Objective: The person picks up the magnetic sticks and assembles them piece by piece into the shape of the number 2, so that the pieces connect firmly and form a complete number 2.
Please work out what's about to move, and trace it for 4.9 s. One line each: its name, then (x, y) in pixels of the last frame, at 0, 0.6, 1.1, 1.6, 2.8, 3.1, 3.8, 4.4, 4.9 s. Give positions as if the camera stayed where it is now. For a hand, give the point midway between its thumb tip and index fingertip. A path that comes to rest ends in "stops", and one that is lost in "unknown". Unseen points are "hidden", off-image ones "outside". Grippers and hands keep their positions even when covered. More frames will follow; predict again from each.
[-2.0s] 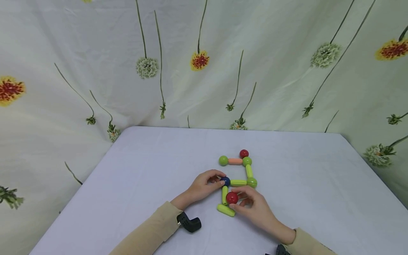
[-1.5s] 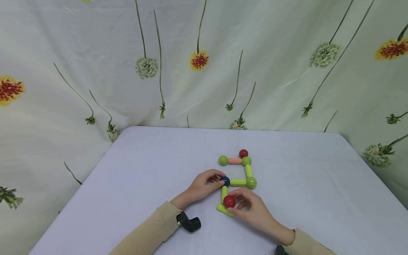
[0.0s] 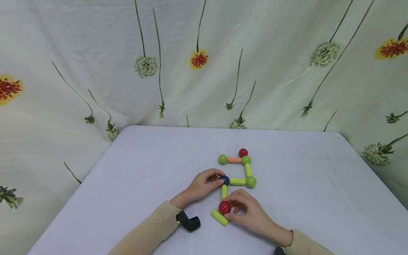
lime green magnetic stick: (219, 217) (219, 218) (219, 218) (219, 218) (219, 218) (219, 219) (227, 222) (237, 220) (242, 213)
left hand: (217, 178) (216, 178) (215, 178) (216, 178) (216, 178) (216, 178) (215, 178) (214, 188) (215, 199)
right hand: (216, 207) (216, 207) (217, 210) (216, 220) (215, 223) (216, 223) (225, 221) (235, 220) (239, 213)

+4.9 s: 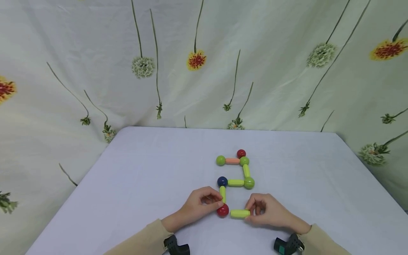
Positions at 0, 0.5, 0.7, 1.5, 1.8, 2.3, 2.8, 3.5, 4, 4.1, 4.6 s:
right hand: (238, 214) (238, 208) (237, 208) (237, 208) (237, 209) (237, 209) (236, 204) (240, 167) (238, 154) (237, 153) (232, 149)

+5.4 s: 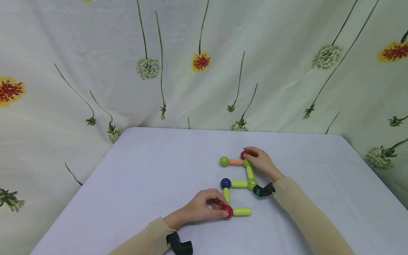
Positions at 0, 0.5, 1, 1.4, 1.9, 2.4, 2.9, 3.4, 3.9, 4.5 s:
red magnetic ball: (245, 155) (248, 154) (255, 157) (256, 164) (258, 175) (259, 188) (260, 198) (260, 203) (260, 206) (259, 208)
right hand: (236, 152) (239, 150) (247, 154) (247, 162) (249, 173) (250, 187) (247, 195) (248, 201) (249, 204) (248, 206)

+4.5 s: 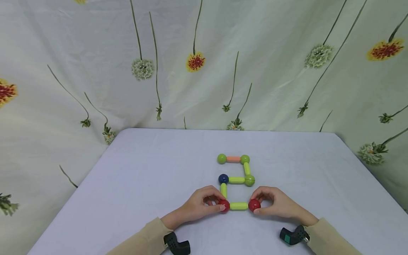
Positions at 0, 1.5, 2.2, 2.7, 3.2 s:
left hand: (216, 203) (217, 198) (217, 196) stops

